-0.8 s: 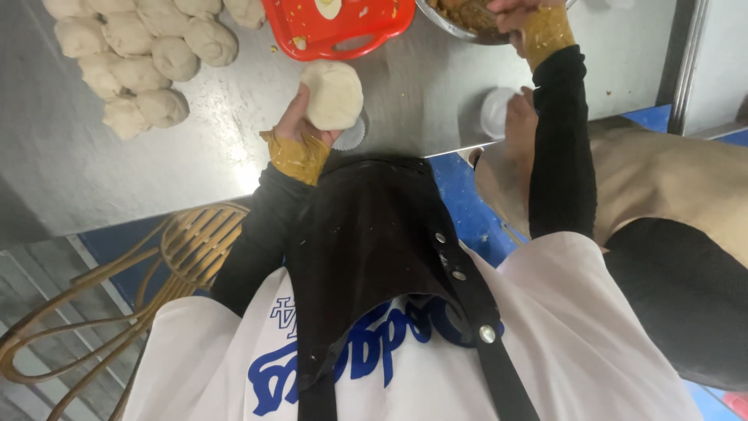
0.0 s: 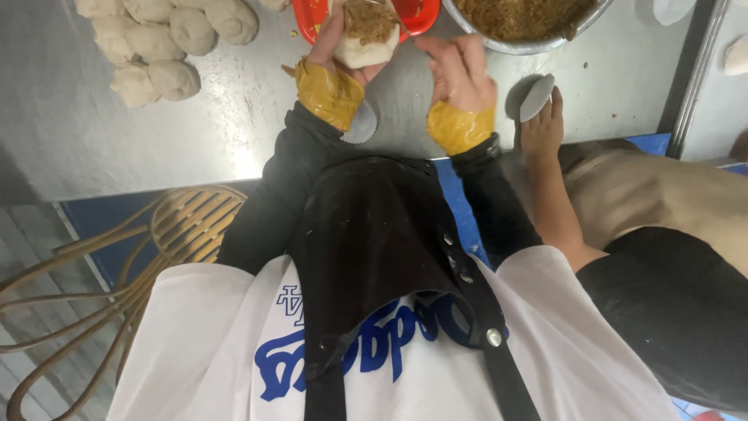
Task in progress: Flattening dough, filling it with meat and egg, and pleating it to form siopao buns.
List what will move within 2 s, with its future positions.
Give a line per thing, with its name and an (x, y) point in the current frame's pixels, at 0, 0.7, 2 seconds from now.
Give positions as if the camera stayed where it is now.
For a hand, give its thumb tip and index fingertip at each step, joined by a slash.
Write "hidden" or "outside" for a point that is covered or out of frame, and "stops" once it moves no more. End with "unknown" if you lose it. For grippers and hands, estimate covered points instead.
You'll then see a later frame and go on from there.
flattened white dough wrapper: (366, 39) (357, 45) (358, 86)
metal spoon: (415, 39) (439, 37) (539, 38)
portion of brown meat filling: (369, 21) (360, 42) (363, 92)
left hand: (330, 17)/(362, 5) (342, 45)/(362, 22) (351, 77)/(356, 63)
right hand: (432, 59)/(421, 45) (473, 66)/(466, 46) (530, 100)/(534, 85)

